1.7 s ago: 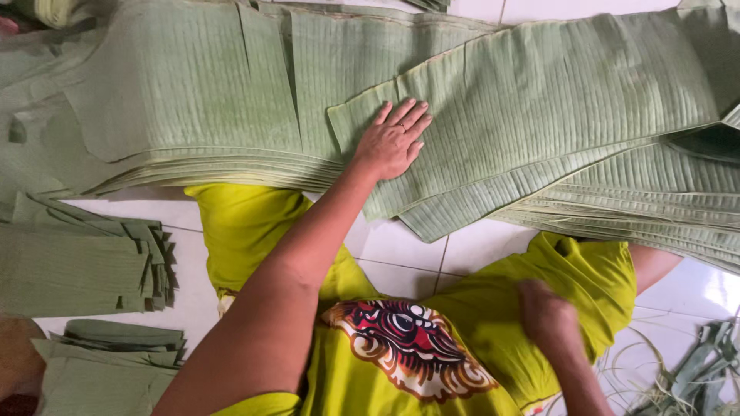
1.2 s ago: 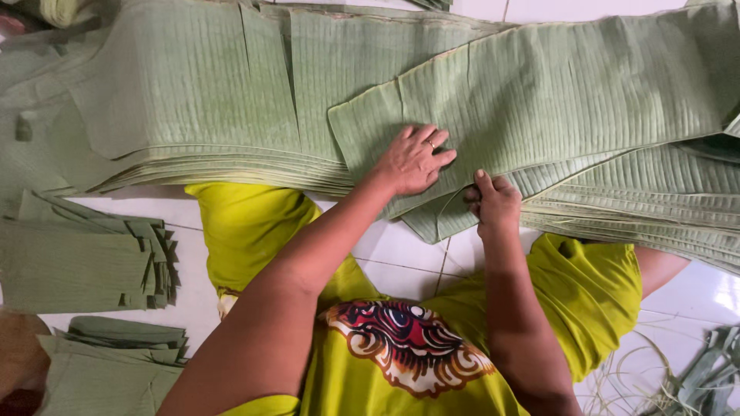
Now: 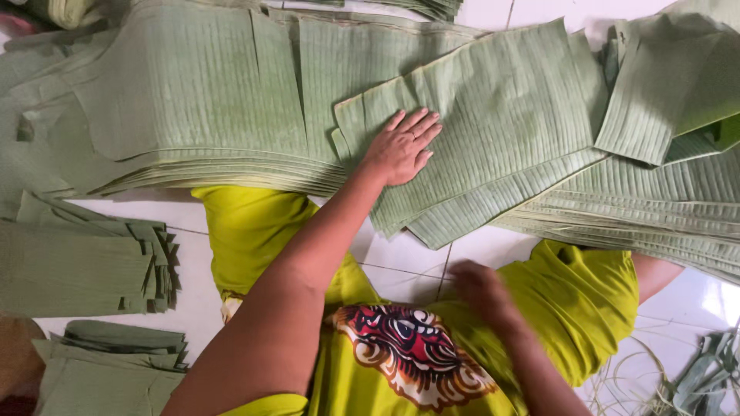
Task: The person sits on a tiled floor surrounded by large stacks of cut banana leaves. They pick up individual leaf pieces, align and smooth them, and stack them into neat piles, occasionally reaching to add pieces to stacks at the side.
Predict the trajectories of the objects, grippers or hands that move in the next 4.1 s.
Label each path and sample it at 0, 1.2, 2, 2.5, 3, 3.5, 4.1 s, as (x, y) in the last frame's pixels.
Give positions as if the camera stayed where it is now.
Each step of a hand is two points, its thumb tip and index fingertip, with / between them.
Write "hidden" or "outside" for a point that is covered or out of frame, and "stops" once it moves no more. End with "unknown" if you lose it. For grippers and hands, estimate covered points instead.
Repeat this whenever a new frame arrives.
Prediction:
long banana leaf: (543, 104) (555, 140) (531, 100) (528, 96) (550, 96) (594, 142) (639, 151)
left hand: (428, 154)/(438, 125) (434, 127)/(434, 83) (428, 154)/(435, 125) (438, 166)/(451, 147) (443, 166)/(453, 138) (471, 219)/(467, 219) (466, 139)/(471, 143)
right hand: (460, 272)/(452, 269) (544, 246)/(540, 244) (504, 267)/(488, 270) (495, 173)/(490, 178) (633, 201)/(620, 206) (640, 212)/(618, 205) (445, 261)/(447, 263)

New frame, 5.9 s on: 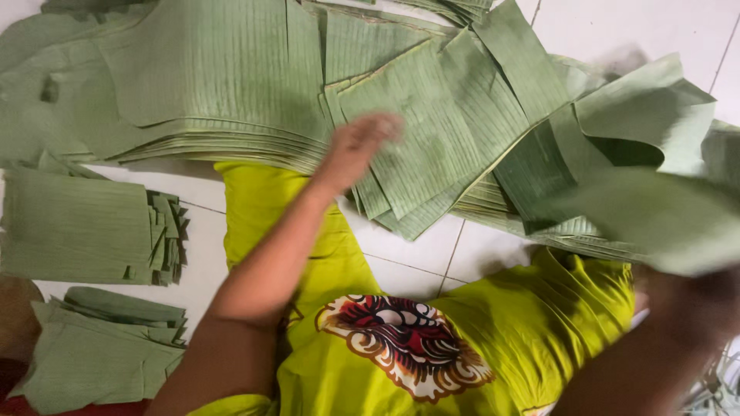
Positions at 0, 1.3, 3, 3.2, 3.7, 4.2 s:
long banana leaf: (647, 217) (558, 234) (563, 222) (563, 221) (556, 217) (647, 244)
stack of square banana leaf pieces: (410, 133) (405, 148) (404, 140) stops
left hand: (384, 129)/(395, 123) (364, 135)/(366, 138) (429, 158)/(438, 129) (429, 160)/(440, 129) (448, 179)/(463, 158) (466, 164)/(459, 122)
right hand: outside (395, 258)/(395, 255) (483, 269)/(479, 258) (530, 239)/(527, 244) (479, 164)/(476, 169) (658, 279)/(646, 281)

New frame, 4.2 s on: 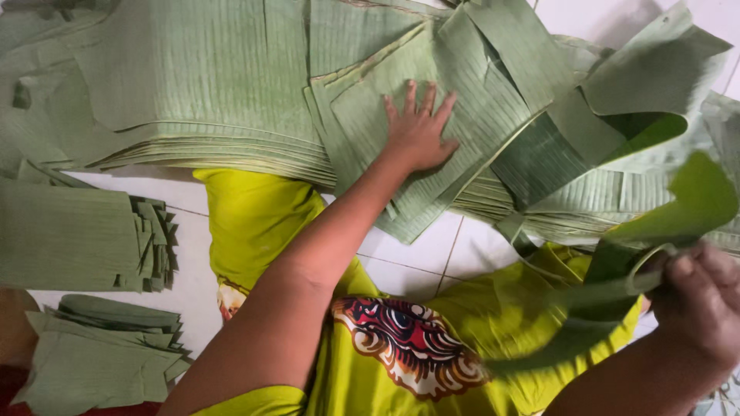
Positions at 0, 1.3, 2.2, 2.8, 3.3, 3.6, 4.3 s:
long banana leaf: (659, 231) (481, 247) hidden hidden hidden hidden hidden
stack of square banana leaf pieces: (399, 127) (407, 125) (406, 126) (415, 131) (420, 136) (419, 119) (405, 130)
narrow banana leaf strip: hidden hidden hidden hidden (386, 134) (302, 139) hidden
left hand: (467, 148)/(459, 103) (445, 139)/(454, 98) (431, 142)/(432, 85) (359, 113)/(365, 80) (357, 101)/(355, 96) (206, 123)/(200, 114) (28, 170)/(14, 173)
right hand: (670, 269)/(657, 271) (404, 230)/(413, 236) (623, 350)/(621, 347) (471, 126)/(498, 94) (506, 123)/(510, 122) (493, 124)/(497, 121) (464, 136)/(490, 108)

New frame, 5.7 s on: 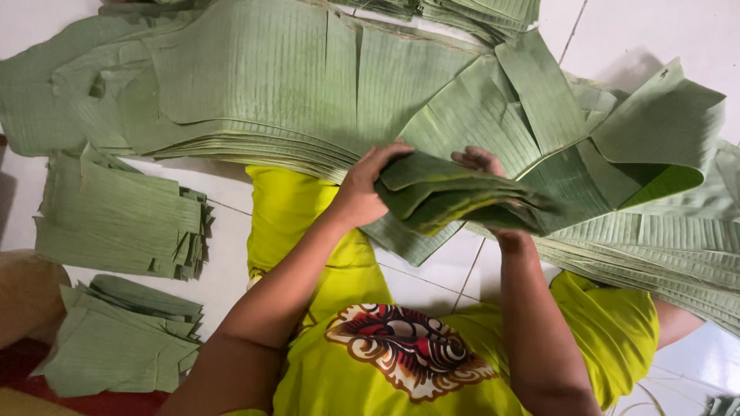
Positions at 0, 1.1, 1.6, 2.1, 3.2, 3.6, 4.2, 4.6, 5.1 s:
long banana leaf with rounded tip: (480, 127) (480, 127) (480, 127) (480, 127) (473, 141) (492, 148) (500, 119) (496, 120) (550, 147)
stack of square banana leaf pieces: (462, 194) outside outside outside outside outside outside outside hidden
left hand: (399, 187)/(402, 153) (449, 208)/(452, 193) (451, 200)/(452, 185) (453, 203)/(456, 183) (445, 198)/(448, 180) (435, 165)/(437, 149) (453, 179)/(458, 150) (451, 178)/(462, 155) (431, 157)/(420, 122)
right hand: (460, 185)/(471, 159) outside outside outside (547, 176)/(545, 182) (454, 238)/(451, 254) (479, 192)/(468, 199) (498, 175)/(490, 180) (570, 215)/(565, 216)

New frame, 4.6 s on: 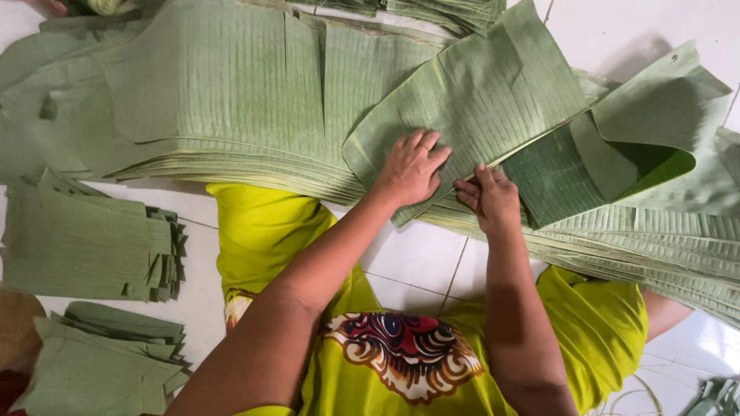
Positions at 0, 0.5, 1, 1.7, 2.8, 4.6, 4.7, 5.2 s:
long banana leaf with rounded tip: (474, 110) (531, 135) (493, 134) (476, 123) (461, 129) hidden (681, 219) (593, 230)
small rounded banana leaf tip: hidden (400, 175) (378, 148) outside hidden hidden hidden hidden
left hand: (434, 172)/(444, 147) (412, 151)/(399, 115) (410, 207)/(418, 181) (19, 260)/outside (452, 178)/(452, 141) (457, 180)/(450, 135) (476, 196)/(464, 159) (451, 126)/(458, 129)
right hand: (481, 165)/(474, 170) (555, 202)/(551, 203) (509, 210)/(502, 213) (468, 218)/(461, 222) (507, 272)/(506, 277) unknown

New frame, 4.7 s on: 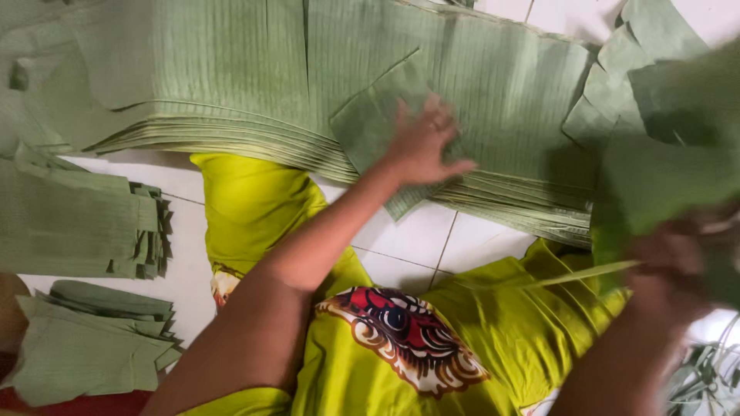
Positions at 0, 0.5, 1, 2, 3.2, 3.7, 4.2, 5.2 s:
long banana leaf with rounded tip: (671, 185) (582, 200) (545, 208) (633, 181) (471, 119) (473, 115) (509, 109) (555, 197)
narrow banana leaf piece: hidden (457, 142) (67, 156) hidden hidden hidden hidden hidden
left hand: (464, 170)/(453, 132) (438, 96)/(446, 99) (35, 155)/outside (441, 173)/(445, 143) (434, 149)/(440, 117) (440, 163)/(457, 141) (445, 161)/(458, 136) (442, 158)/(441, 120)
right hand: outside/(710, 206) (475, 241)/(462, 239) (433, 252)/(423, 246) (698, 204)/(678, 202) (450, 254)/(429, 251) (545, 179)/(547, 162) (533, 175)/(529, 174) (445, 231)/(436, 234)

